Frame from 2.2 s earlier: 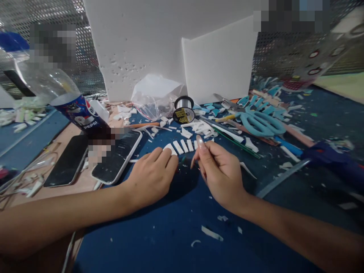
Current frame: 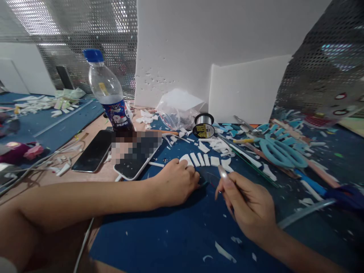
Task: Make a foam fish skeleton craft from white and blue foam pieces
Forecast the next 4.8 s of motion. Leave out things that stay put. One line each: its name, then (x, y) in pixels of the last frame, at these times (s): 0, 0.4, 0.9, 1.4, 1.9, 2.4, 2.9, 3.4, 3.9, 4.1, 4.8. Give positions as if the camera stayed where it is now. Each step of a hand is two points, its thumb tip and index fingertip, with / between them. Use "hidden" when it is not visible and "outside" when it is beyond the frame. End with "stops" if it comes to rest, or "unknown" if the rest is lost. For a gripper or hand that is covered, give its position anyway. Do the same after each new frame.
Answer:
piece of clear fishing line: (209, 174) (212, 175) (211, 175) (215, 177) (211, 174) (208, 180) (207, 181) (207, 182) (207, 182) (207, 182) (205, 180)
left hand: (196, 184)/(191, 181) (192, 186)/(193, 186) (195, 180)/(193, 181) (201, 178)/(197, 189) (202, 171)/(195, 182) (206, 170)/(196, 183) (207, 169)/(195, 184) (207, 168)/(193, 185) (206, 169)/(193, 185) (209, 171)/(195, 187) (207, 171)/(193, 192)
right hand: (222, 177)/(219, 196) (223, 175)/(219, 195) (224, 176)/(219, 194) (225, 176)/(222, 195) (226, 177)/(220, 195) (220, 186)/(216, 203) (218, 186)/(216, 203) (219, 186)/(216, 203) (218, 187)/(215, 205) (216, 187)/(214, 204) (211, 186)/(213, 206)

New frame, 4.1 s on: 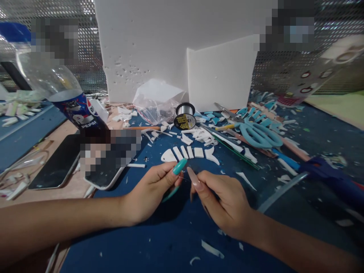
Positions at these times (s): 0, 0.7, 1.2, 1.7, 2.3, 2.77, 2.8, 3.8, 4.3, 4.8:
piece of clear fishing line: (187, 177) (184, 175) (184, 174) (186, 174) (184, 173) (190, 169) (190, 169) (188, 168) (184, 164) (191, 169)
left hand: (186, 165)/(175, 185) (185, 165)/(173, 191) (184, 165)/(175, 188) (178, 167)/(170, 187) (182, 167)/(175, 184) (181, 181)/(172, 182) (181, 182)/(171, 181) (175, 179)/(172, 182) (155, 169)/(157, 174) (179, 180)/(176, 178)
right hand: (196, 182)/(195, 199) (191, 181)/(195, 202) (186, 171)/(194, 192) (192, 167)/(197, 189) (193, 174)/(191, 190) (202, 160)/(203, 180) (202, 159)/(204, 179) (197, 158)/(195, 171) stops

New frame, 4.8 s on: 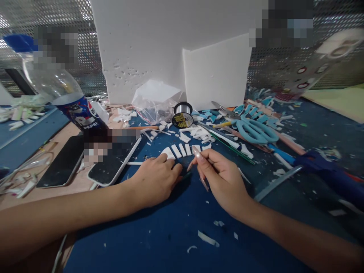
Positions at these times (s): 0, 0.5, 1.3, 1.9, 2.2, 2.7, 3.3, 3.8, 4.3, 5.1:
piece of clear fishing line: (188, 165) (185, 162) (182, 167) (181, 169) (181, 170) (181, 170) (178, 170) (178, 170) (176, 171) (181, 165)
left hand: (178, 175)/(175, 174) (170, 170)/(169, 177) (174, 158)/(171, 175) (176, 159)/(170, 177) (176, 158)/(170, 177) (178, 159)/(170, 178) (176, 158)/(170, 177) (176, 159)/(170, 177) (174, 160)/(167, 177) (170, 160)/(166, 175)
right hand: (195, 153)/(193, 166) (198, 153)/(195, 168) (192, 170)/(192, 184) (190, 172)/(190, 184) (191, 170)/(189, 183) (189, 171)/(190, 184) (185, 172)/(185, 185) (184, 170)/(186, 184) (183, 175)/(183, 188) (191, 164)/(195, 181)

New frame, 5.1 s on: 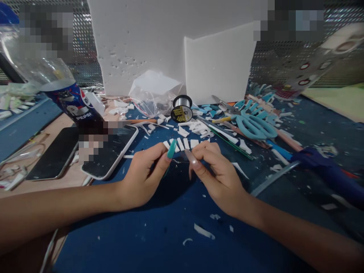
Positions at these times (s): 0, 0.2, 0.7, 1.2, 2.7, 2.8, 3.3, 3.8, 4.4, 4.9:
piece of clear fishing line: (180, 159) (180, 157) (182, 161) (190, 158) (184, 163) (184, 164) (184, 166) (183, 164) (181, 162) (183, 161)
left hand: (169, 153)/(164, 168) (169, 152)/(162, 168) (174, 153)/(169, 167) (174, 168)/(172, 172) (184, 155)/(175, 172) (181, 156)/(174, 172) (179, 159)/(175, 172) (182, 157)/(174, 172) (184, 153)/(174, 170) (182, 151)/(174, 170)
right hand: (191, 158)/(194, 175) (194, 158)/(195, 180) (192, 157)/(197, 182) (202, 151)/(202, 175) (193, 162)/(199, 193) (193, 163)/(200, 194) (192, 164)/(198, 194) (188, 163)/(194, 196) (184, 162)/(187, 187) (188, 157)/(190, 178)

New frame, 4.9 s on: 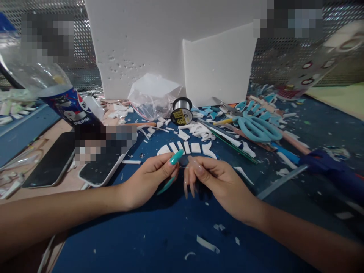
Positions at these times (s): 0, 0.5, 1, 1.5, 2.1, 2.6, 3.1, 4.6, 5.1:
right hand: (188, 163)/(191, 186) (191, 163)/(192, 186) (190, 166)/(192, 191) (189, 167)/(191, 190) (187, 169)/(190, 193) (183, 164)/(183, 181) (185, 163)/(187, 183) (187, 164)/(190, 189) (187, 166)/(191, 192)

